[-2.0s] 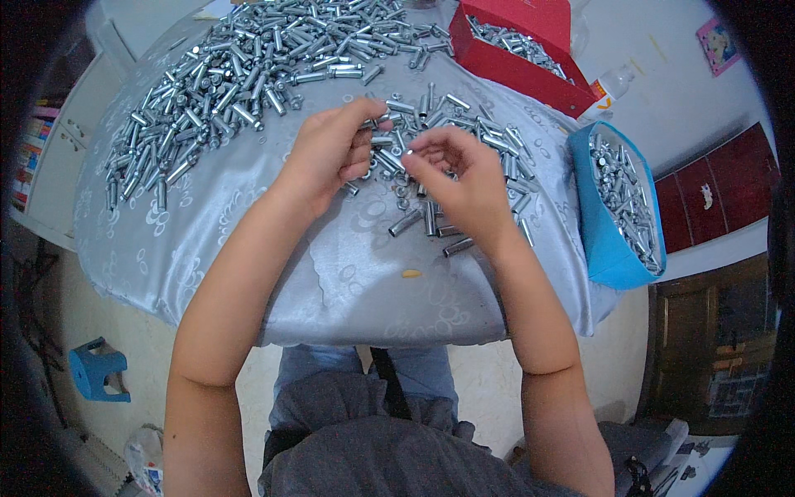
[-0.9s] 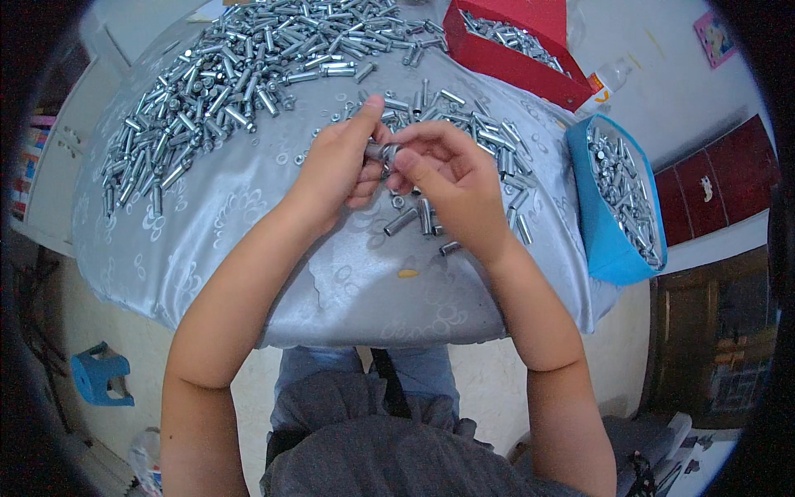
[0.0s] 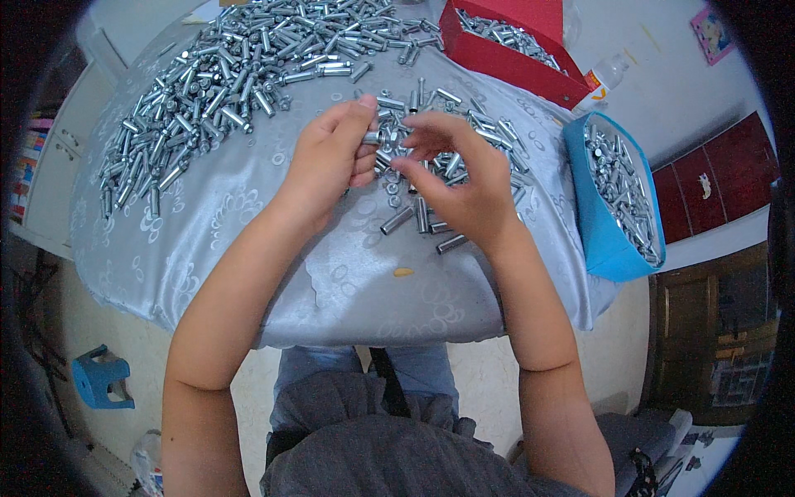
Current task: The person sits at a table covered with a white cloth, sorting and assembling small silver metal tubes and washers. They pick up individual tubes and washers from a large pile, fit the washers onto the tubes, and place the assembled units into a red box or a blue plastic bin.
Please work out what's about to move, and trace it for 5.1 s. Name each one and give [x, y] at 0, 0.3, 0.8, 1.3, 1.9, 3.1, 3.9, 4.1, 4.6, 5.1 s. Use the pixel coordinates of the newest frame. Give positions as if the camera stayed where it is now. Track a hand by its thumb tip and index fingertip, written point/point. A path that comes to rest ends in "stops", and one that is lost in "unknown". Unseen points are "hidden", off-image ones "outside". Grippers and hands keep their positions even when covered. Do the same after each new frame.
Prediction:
silver sleeve anchor bolt: [371, 137] [378, 144] [382, 151] [386, 155] [374, 153] hidden hidden hidden hidden hidden
left hand: [370, 99]/[374, 130] [378, 99]/[379, 133] [382, 103]/[382, 137] [386, 110]/[386, 143] [411, 139]/[406, 144] [281, 56]/[293, 50] [300, 115]/[307, 104] [320, 125]/[324, 110] [368, 155]/[394, 139] [359, 169]/[370, 145]
right hand: [405, 155]/[410, 129] [404, 163]/[409, 141] [402, 170]/[414, 146] [402, 172]/[409, 149] [424, 129]/[428, 176] [445, 116]/[439, 129] [379, 185]/[372, 166] [408, 156]/[413, 145] [429, 136]/[442, 120] [424, 143]/[429, 122]

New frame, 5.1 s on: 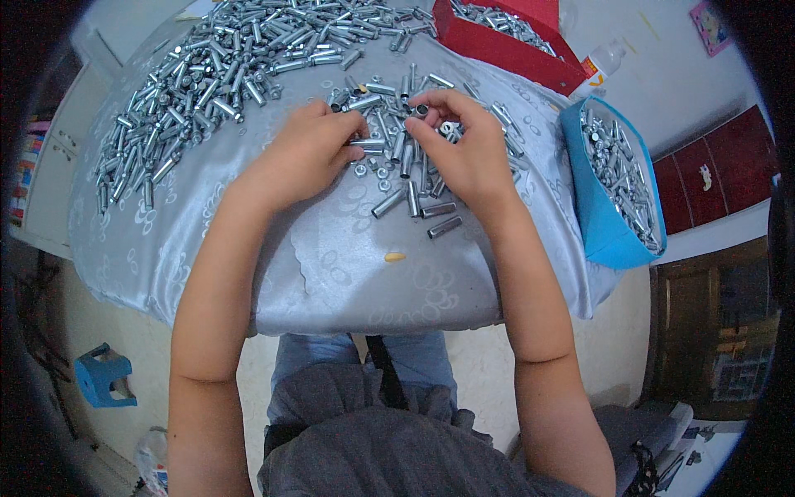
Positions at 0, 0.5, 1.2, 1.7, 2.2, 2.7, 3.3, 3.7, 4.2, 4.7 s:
silver metal tube: [417, 111] [406, 111] [419, 98] [408, 97] [390, 110] [394, 115] [348, 93] [350, 95] [375, 117] [381, 116]
left hand: [351, 155]/[361, 130] [344, 153]/[360, 122] [355, 162]/[364, 131] [353, 86]/[359, 80] [361, 90]/[364, 75] [386, 119]/[399, 112] [337, 80]/[338, 116] [339, 72]/[339, 122] [372, 90]/[352, 136] [377, 90]/[349, 131]
right hand: [415, 126]/[420, 105] [418, 110]/[413, 100] [446, 97]/[432, 104] [429, 106]/[411, 104] [411, 119]/[390, 112] [408, 111]/[393, 115] [386, 154]/[393, 149] [400, 166]/[403, 151] [403, 118]/[405, 108] [408, 120]/[405, 108]

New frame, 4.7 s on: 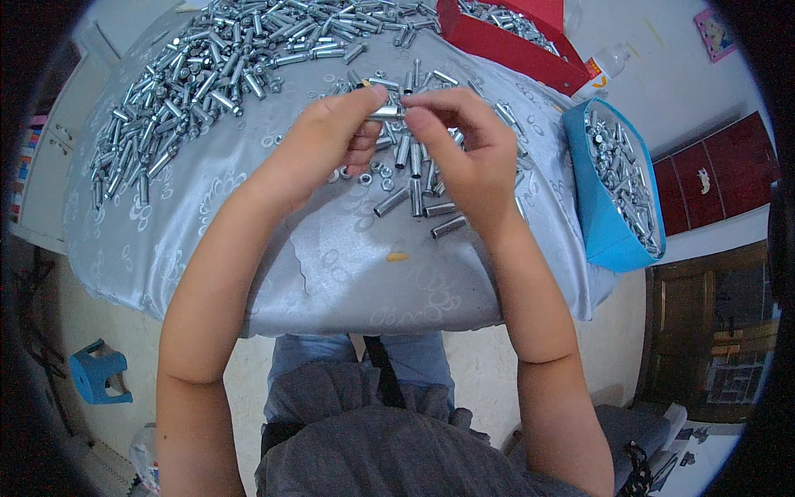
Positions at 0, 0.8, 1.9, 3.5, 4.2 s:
silver metal tube: [386, 112] [354, 82] [374, 103] [374, 101] [385, 115]
small silver washer: [402, 112] hidden [389, 103] hidden [401, 115]
left hand: [383, 85]/[353, 127] [354, 65]/[327, 109] [376, 84]/[351, 117] [372, 85]/[349, 116] [386, 83]/[357, 128]
right hand: [414, 116]/[412, 105] [406, 116]/[413, 108] [412, 103]/[405, 99] [423, 104]/[414, 92] [429, 107]/[399, 109]

